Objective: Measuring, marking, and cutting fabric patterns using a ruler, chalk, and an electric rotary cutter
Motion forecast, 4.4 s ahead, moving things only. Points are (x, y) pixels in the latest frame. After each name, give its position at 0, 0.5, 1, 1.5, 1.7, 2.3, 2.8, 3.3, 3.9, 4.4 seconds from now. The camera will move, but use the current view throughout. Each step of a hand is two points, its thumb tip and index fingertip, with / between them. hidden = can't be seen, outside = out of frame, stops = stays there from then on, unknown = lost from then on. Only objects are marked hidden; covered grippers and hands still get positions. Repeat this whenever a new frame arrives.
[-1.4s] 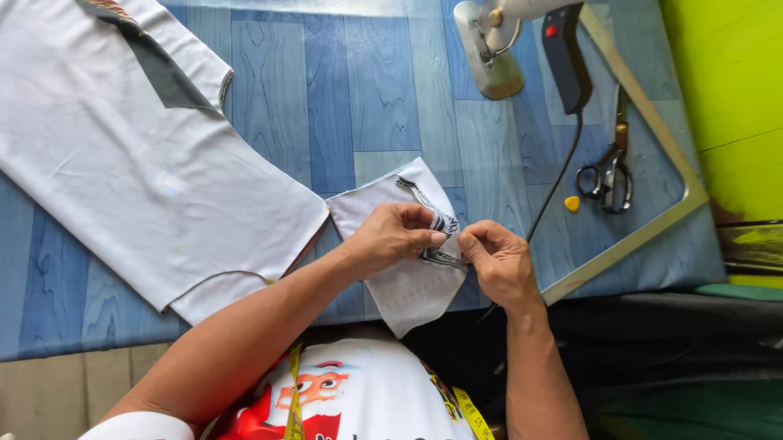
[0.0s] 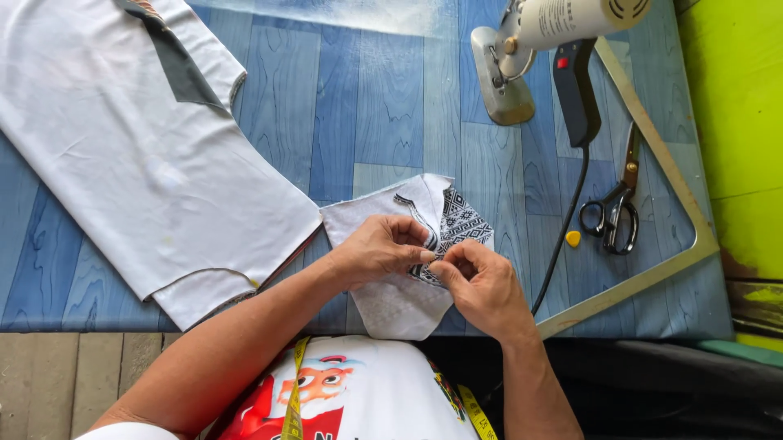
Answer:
right hand: (426, 270)/(444, 270) (434, 267)/(446, 271) (448, 261)/(453, 262) (502, 247)/(505, 235) (473, 256)/(499, 245) (469, 265)/(469, 262) (465, 262)/(465, 263) (481, 256)/(483, 260) (478, 256)/(478, 261) (481, 251)/(488, 243)

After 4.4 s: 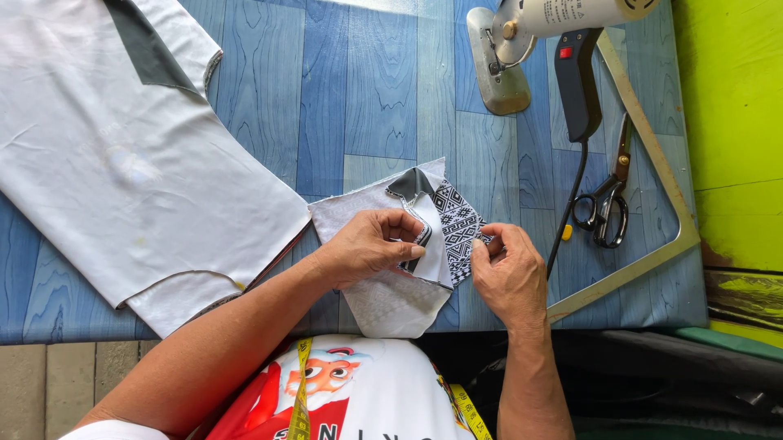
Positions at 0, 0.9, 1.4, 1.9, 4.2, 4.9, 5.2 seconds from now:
small white sleeve fabric pieces with black pattern: (398, 247) (400, 249) (400, 248) (406, 252) (259, 152) (51, 26) (51, 26)
large white shirt fabric panels with gray patch: (100, 127) (100, 127) (100, 127) (100, 127) (100, 127) (100, 127) (145, 98)
left hand: (424, 251)/(426, 234) (423, 248)/(425, 236) (422, 248)/(440, 239) (422, 175)/(457, 183) outside/(117, 2) outside (173, 272)/(182, 267)
right hand: (477, 242)/(484, 234) (448, 255)/(443, 265) (437, 262)/(454, 250) (458, 254)/(474, 204) (185, 65)/(219, 30) (43, 85)/(109, 71) (304, 204)/(352, 200)

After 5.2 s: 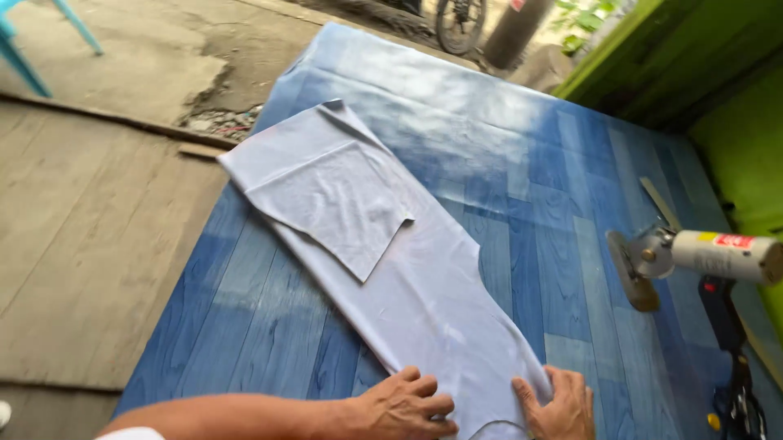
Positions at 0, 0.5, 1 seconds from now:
large white shirt fabric panels with gray patch: (398, 275) (430, 312) (425, 319)
left hand: (439, 429)/(450, 427) outside (436, 367)/(440, 371)

